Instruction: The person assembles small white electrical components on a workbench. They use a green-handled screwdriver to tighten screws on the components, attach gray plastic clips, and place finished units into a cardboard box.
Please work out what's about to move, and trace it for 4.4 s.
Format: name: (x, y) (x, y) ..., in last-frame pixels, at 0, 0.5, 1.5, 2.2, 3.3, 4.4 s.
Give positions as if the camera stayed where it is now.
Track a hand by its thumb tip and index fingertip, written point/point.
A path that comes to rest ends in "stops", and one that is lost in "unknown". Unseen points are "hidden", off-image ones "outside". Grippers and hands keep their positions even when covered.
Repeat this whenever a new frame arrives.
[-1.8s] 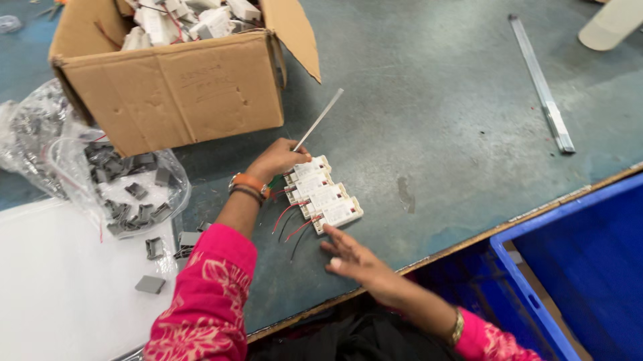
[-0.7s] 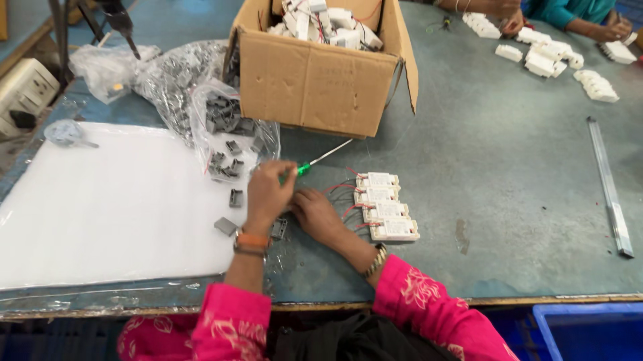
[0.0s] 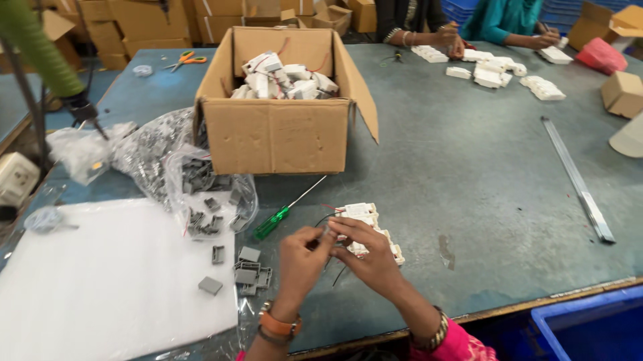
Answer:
gray plastic clip 1: (329, 233) (424, 251) (362, 250) (362, 254) (374, 259) (374, 259)
left hand: (334, 232)/(333, 233) (367, 259)/(361, 257) (355, 267)/(355, 269) stops
right hand: (334, 252)/(331, 222) (432, 258)/(426, 239) (376, 261)/(359, 240) (377, 265)/(361, 250) (292, 221)/(280, 211) (306, 188)/(308, 182)

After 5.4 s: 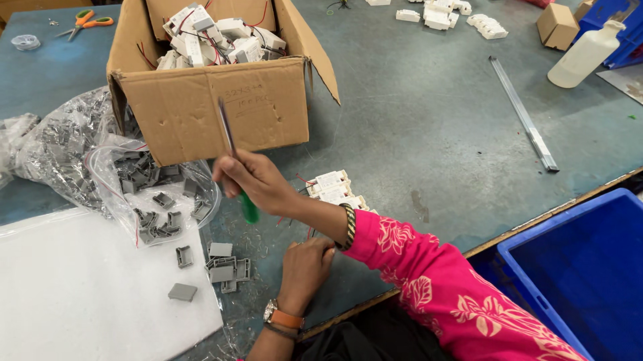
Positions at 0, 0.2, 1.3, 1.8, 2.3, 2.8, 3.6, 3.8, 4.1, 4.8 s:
green-handled screwdriver: (236, 165) (252, 192) (395, 141) (431, 161) (442, 199) (409, 207) (496, 219) (392, 215) (429, 180) (389, 189)
white wired module 1: (363, 222) (365, 221) (363, 232) (377, 228) (382, 236) (379, 235) (374, 233) (372, 237) (372, 239) hidden
left hand: (334, 250)/(331, 247) (333, 250)/(329, 246) (339, 255)/(331, 258) (341, 253)/(334, 257) (341, 252)/(333, 258) (340, 253)/(333, 257) (336, 253)/(328, 259) (341, 256)/(332, 253) (340, 254)/(335, 256) (315, 114)/(282, 75)
right hand: (228, 164)/(222, 182) (236, 171)/(232, 189) (456, 104)/(425, 137) (445, 173)/(423, 190) (448, 199)/(428, 212) (416, 206)/(407, 220) (513, 221)/(466, 230) (399, 210)/(395, 226) (432, 166)/(423, 185) (375, 180)/(381, 188)

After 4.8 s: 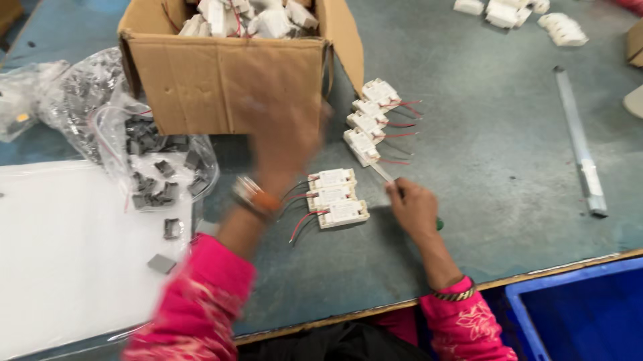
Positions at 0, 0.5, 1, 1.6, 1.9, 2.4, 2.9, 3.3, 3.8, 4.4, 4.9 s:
green-handled screwdriver: (402, 193) (386, 189) (365, 195) (370, 193) stops
white wired module 2: (343, 214) (330, 213) (320, 246) stops
white wired module 3: (332, 197) (319, 200) (308, 228) stops
white wired module 4: (332, 179) (320, 184) (306, 209) stops
gray plastic clip 2: hidden hidden hidden (215, 227) (222, 224) (232, 220) (228, 214) (229, 208) (229, 205) (325, 233) (334, 242)
left hand: (325, 100)/(290, 52) (364, 212)/(347, 180) (228, 204)/(207, 196) (221, 235)/(215, 223) (227, 215)/(218, 207) (228, 208)/(223, 210) (215, 209)/(216, 193) (221, 213)/(225, 194) (236, 202)/(225, 202) (319, 247)/(312, 236) (318, 248)/(315, 235)
right hand: (388, 180)/(395, 189) (378, 184)/(379, 180) (367, 196)/(359, 182) (344, 201)/(340, 192) (311, 228)/(304, 220) (235, 226)/(230, 207) (237, 223)/(226, 210) (238, 210)/(231, 201) (231, 215)/(235, 187) (337, 243)/(333, 223) (338, 255)/(331, 227)

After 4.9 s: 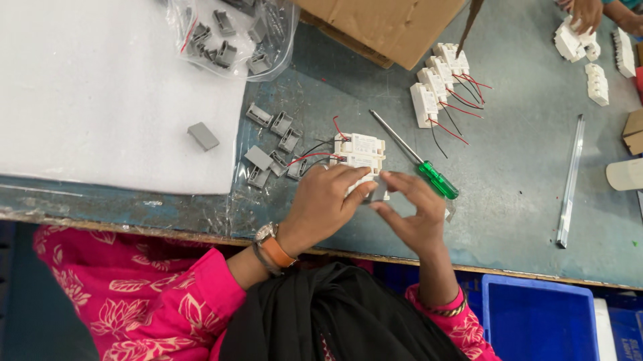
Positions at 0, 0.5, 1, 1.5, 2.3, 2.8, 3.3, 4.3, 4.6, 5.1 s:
green-handled screwdriver: (416, 157) (416, 157) (416, 157) (416, 157) (416, 157) (416, 157) (416, 157) (416, 157) (416, 157) (533, 165)
white wired module 2: (361, 187) (358, 190) (359, 189) (357, 200) (361, 200) (358, 203) (360, 196) (360, 197) (362, 195) (362, 188)
gray plastic clip 2: (379, 190) (347, 190) (348, 189) (347, 191) (350, 195) (351, 198) (346, 193) stops
left hand: (367, 189)/(365, 174) (329, 204)/(332, 199) (329, 212)/(333, 205) (323, 224)/(347, 201) (326, 222)/(345, 204) (327, 213)/(330, 205) (327, 203)/(327, 204) (326, 209)/(330, 205) (331, 204)/(325, 206) (331, 201)/(321, 202)
right hand: (373, 204)/(387, 174) (350, 205)/(347, 176) (354, 203)/(354, 180) (348, 208)/(348, 188) (348, 211)/(348, 195) (352, 217)/(347, 190) (354, 209)/(347, 181) (348, 211)/(346, 187) (427, 159)/(429, 151) (553, 172)/(510, 184)

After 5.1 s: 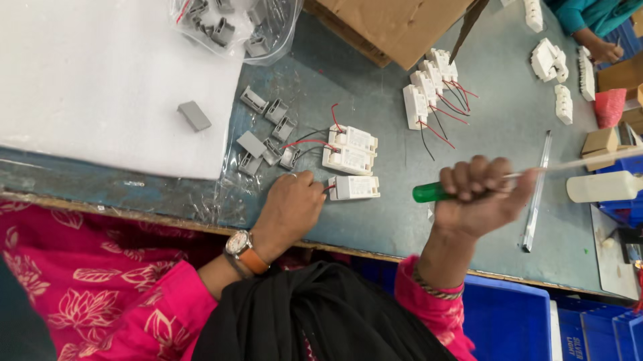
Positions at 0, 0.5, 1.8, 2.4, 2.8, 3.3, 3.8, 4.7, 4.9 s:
green-handled screwdriver: (512, 175) (500, 200) (417, 188) (413, 185) stops
gray plastic clip 3: (288, 157) (288, 157) hidden (277, 162) (314, 191) (344, 158) (326, 167) hidden hidden
left hand: (323, 198)/(313, 199) (322, 198)/(314, 200) (318, 169)/(316, 150) (279, 176)/(270, 156) (314, 206)/(304, 201) (323, 161)/(319, 155) (308, 171)/(307, 172) (315, 186)/(322, 173) (313, 181)/(329, 169)
right hand: (529, 182)/(491, 191) (479, 186)/(439, 200) (408, 191)/(421, 179) (375, 185)/(382, 170) (309, 213)/(320, 186) (341, 173)/(356, 135) (330, 181)/(329, 143) (333, 176)/(317, 145) (329, 179)/(317, 146)

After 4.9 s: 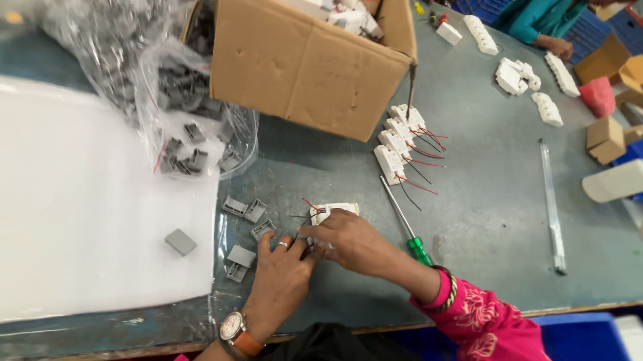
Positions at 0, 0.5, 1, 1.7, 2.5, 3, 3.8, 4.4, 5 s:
green-handled screwdriver: (411, 232) (405, 223) (457, 181) (444, 220) (380, 199) (349, 198) (390, 166) (382, 178) (380, 195)
white wired module 3: (335, 242) (331, 229) (332, 227) (331, 229) (328, 226) (327, 232) hidden hidden hidden
white wired module 4: (335, 213) (335, 213) (335, 213) (335, 213) (335, 213) (335, 213) (335, 213) (351, 256) (330, 257)
left hand: (305, 262)/(318, 244) (300, 241)/(301, 236) (301, 239)/(300, 237) (296, 242)/(297, 238) (296, 241)/(295, 237) (295, 242)/(295, 241) (364, 119)/(365, 66) (352, 253)/(353, 216) (257, 273)/(247, 265)
right hand: (319, 256)/(300, 230) (408, 236)/(416, 227) (446, 187)/(424, 197) (399, 206)/(372, 207) (347, 191)/(345, 213) (323, 194)/(328, 215) (383, 185)/(392, 163) (374, 190)/(384, 172) (337, 229)/(339, 218)

